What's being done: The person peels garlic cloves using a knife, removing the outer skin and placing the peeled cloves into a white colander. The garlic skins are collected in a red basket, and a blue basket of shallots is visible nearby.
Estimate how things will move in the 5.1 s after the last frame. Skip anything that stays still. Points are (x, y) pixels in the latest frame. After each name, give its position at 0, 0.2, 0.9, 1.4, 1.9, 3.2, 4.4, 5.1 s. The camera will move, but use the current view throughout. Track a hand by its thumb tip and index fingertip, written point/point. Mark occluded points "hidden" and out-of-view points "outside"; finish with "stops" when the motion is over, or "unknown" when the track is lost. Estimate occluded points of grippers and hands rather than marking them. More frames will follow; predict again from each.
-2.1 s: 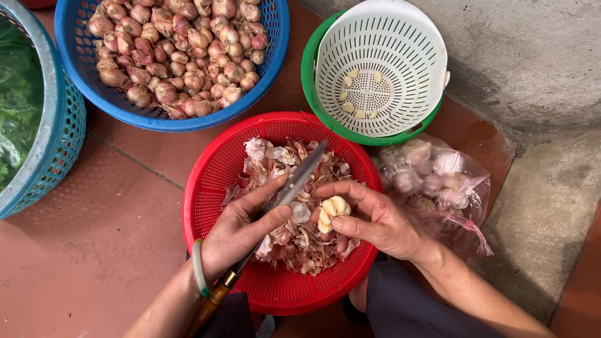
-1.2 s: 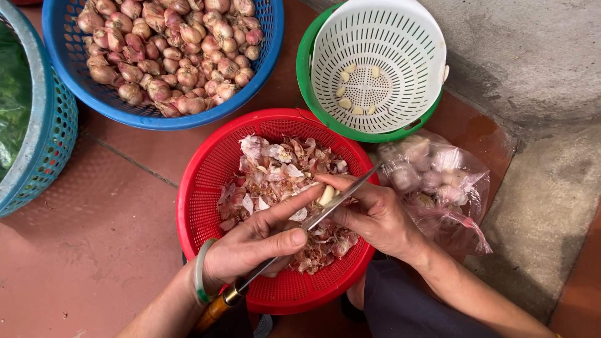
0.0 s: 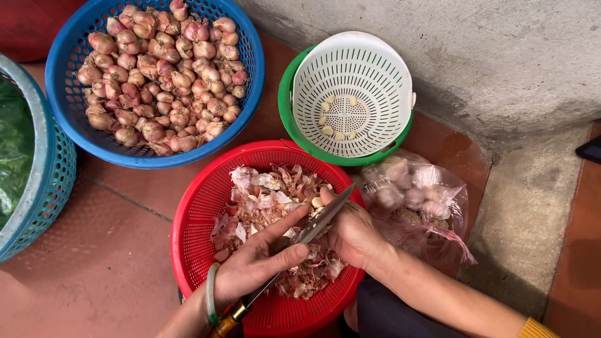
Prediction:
knife with wooden handle: (278, 265) (281, 260) (269, 247) (268, 249) (273, 254) (278, 260) (267, 247) (268, 249)
bunch of garlic cloves: (318, 207) (330, 189) (317, 184) (311, 188) (317, 199) (319, 206) (322, 209) (321, 188)
left hand: (305, 249)/(309, 207) (299, 252)/(306, 204) (285, 226)/(303, 176) (284, 229)/(302, 182) (288, 240)/(308, 192) (293, 251)/(307, 200) (283, 236)/(293, 193) (283, 236)/(294, 186)
right hand: (323, 188)/(304, 194) (334, 167)/(320, 176) (312, 203)/(313, 168) (316, 203)/(308, 174) (325, 190)/(314, 186) (324, 206)/(314, 194) (321, 213)/(314, 193) (325, 199)/(314, 170)

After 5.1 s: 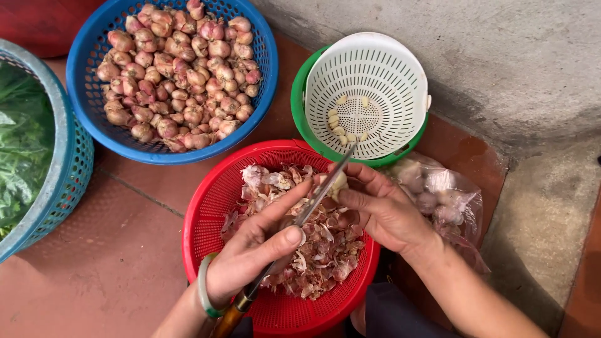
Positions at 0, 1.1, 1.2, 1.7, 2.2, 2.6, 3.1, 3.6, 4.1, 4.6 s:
knife with wooden handle: (282, 246) (281, 252) (280, 250) (288, 256) (290, 256) (288, 256) (291, 257) (300, 262) stops
bunch of garlic cloves: (335, 187) (323, 203) (321, 205) (329, 207) (327, 206) (329, 207) (335, 216) (332, 215) (327, 210) (328, 212)
left hand: (298, 233)/(309, 183) (301, 236)/(315, 196) (297, 231)/(311, 194) (304, 246)/(320, 201) (305, 242)/(324, 203) (306, 241)/(322, 205) (310, 247)/(326, 210) (324, 265)/(329, 207) (316, 257)/(327, 213) (323, 260)/(327, 207)
right hand: (340, 198)/(329, 169) (334, 205)/(314, 182) (337, 212)/(319, 187) (340, 211)/(326, 190) (334, 215)/(324, 186) (337, 209)/(320, 185) (340, 210)/(320, 186) (335, 207)/(314, 186) (343, 187)/(309, 198) (364, 178)/(317, 195)

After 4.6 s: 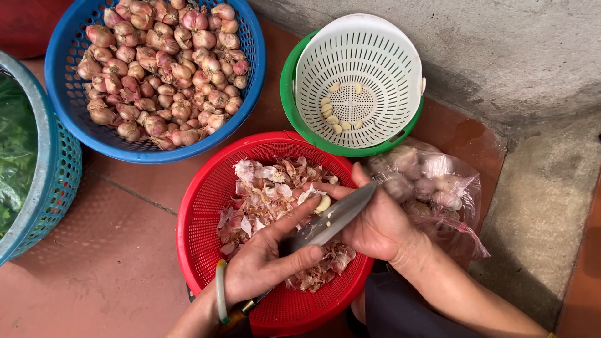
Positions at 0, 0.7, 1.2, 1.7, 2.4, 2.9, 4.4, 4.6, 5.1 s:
knife with wooden handle: (293, 255) (285, 248) (287, 245) (298, 249) (315, 172) (329, 148) (321, 159) (319, 149) (300, 167)
bunch of garlic cloves: (323, 203) (329, 208) (337, 206) (336, 202) (370, 129) (374, 105) (392, 118) (379, 116) (386, 117)
left hand: (318, 252)/(321, 199) (295, 236)/(314, 191) (300, 233)/(319, 190) (321, 251)/(328, 194) (361, 132)/(375, 111) (375, 116)/(378, 84) (354, 124)/(366, 110) (343, 112)/(360, 99) (319, 144)/(337, 121)
right hand: (358, 167)/(311, 187) (331, 204)/(316, 197) (334, 189)/(320, 188) (346, 197)/(331, 203) (375, 120)/(362, 126) (385, 100)/(370, 101) (362, 123)/(369, 113) (368, 115)/(364, 102) (389, 116)/(375, 92)

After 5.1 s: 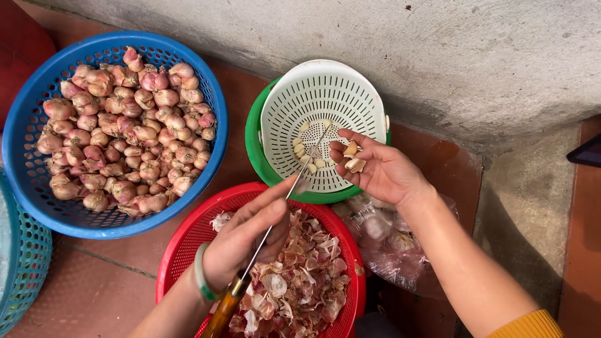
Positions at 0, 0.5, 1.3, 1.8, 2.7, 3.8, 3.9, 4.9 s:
knife with wooden handle: (265, 235) (256, 327) (247, 296) (256, 282) (256, 283) (255, 287) (234, 280) (230, 285)
bunch of garlic cloves: (354, 158) (341, 174) (337, 153) (289, 220) (293, 220) (290, 225) (293, 224) (285, 222)
left hand: (281, 209)/(299, 179) (278, 328)/(291, 279) (263, 298)/(275, 249) (269, 288)/(279, 221) (270, 280)/(279, 220) (266, 276)/(281, 229) (240, 268)/(251, 222) (238, 274)/(252, 229)
right hand: (356, 158)/(340, 133) (342, 159)/(332, 151) (336, 155)/(331, 138) (303, 235)/(275, 209) (299, 226)/(286, 211) (294, 232)/(277, 216) (294, 233)/(281, 213) (292, 227)/(277, 215)

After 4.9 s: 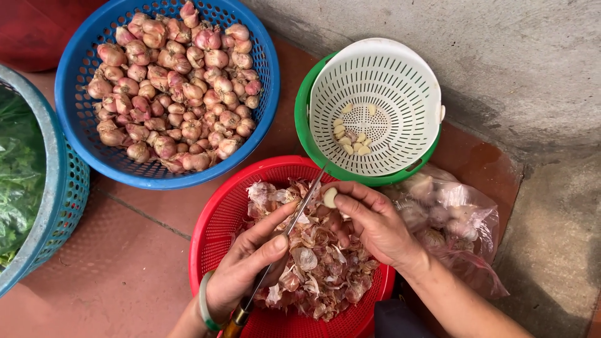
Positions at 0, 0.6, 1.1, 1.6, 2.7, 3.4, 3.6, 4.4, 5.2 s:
knife with wooden handle: (274, 252) (279, 263) (296, 255) (296, 258) (281, 253) (300, 255) (309, 261) (305, 257) (298, 257)
bunch of garlic cloves: (332, 199) (364, 173) (330, 203) (331, 206) (330, 208) (329, 203) (338, 214) hidden (347, 221)
left hand: (285, 241)/(297, 201) (290, 258)/(296, 215) (313, 247)/(321, 193) (313, 255)/(324, 202) (294, 236)/(311, 199) (324, 257)/(326, 199) (334, 273)/(334, 206) (328, 262)/(334, 215) (309, 250)/(325, 203)
right hand: (339, 204)/(324, 191) (368, 174)/(355, 161) (333, 214)/(326, 190) (334, 214)/(325, 198) (332, 222)/(321, 196) (351, 208)/(337, 197) (341, 207)/(327, 202) (350, 210)/(339, 207) (343, 215)/(337, 202)

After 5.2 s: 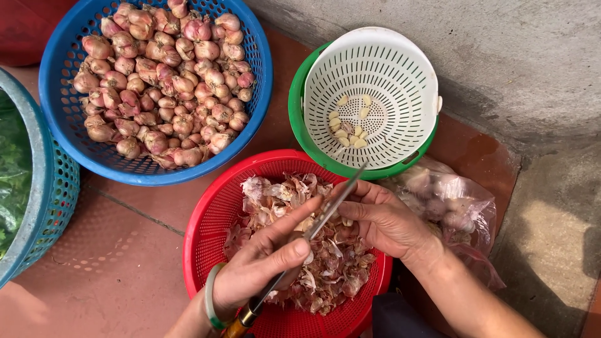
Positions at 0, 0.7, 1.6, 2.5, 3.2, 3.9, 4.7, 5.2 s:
knife with wooden handle: (293, 253) (296, 254) (300, 249) (316, 248) (316, 247) (314, 249) (343, 186) (342, 227)
bunch of garlic cloves: (344, 216) (339, 202) (341, 198) (358, 208) (351, 209) (364, 218) (383, 176) (394, 187)
left hand: (304, 246)/(321, 198) (309, 247)/(326, 207) (314, 235)/(331, 194) (334, 246)/(342, 196) (335, 257)/(341, 204) (319, 238)/(342, 198) (365, 162)/(379, 123) (385, 204)/(382, 164)
right hand: (340, 209)/(333, 196) (342, 206)/(335, 190) (348, 200)/(343, 185) (353, 200)/(345, 198) (357, 206)/(346, 203) (353, 204)/(348, 200) (378, 155)/(382, 155) (390, 149)/(379, 154)

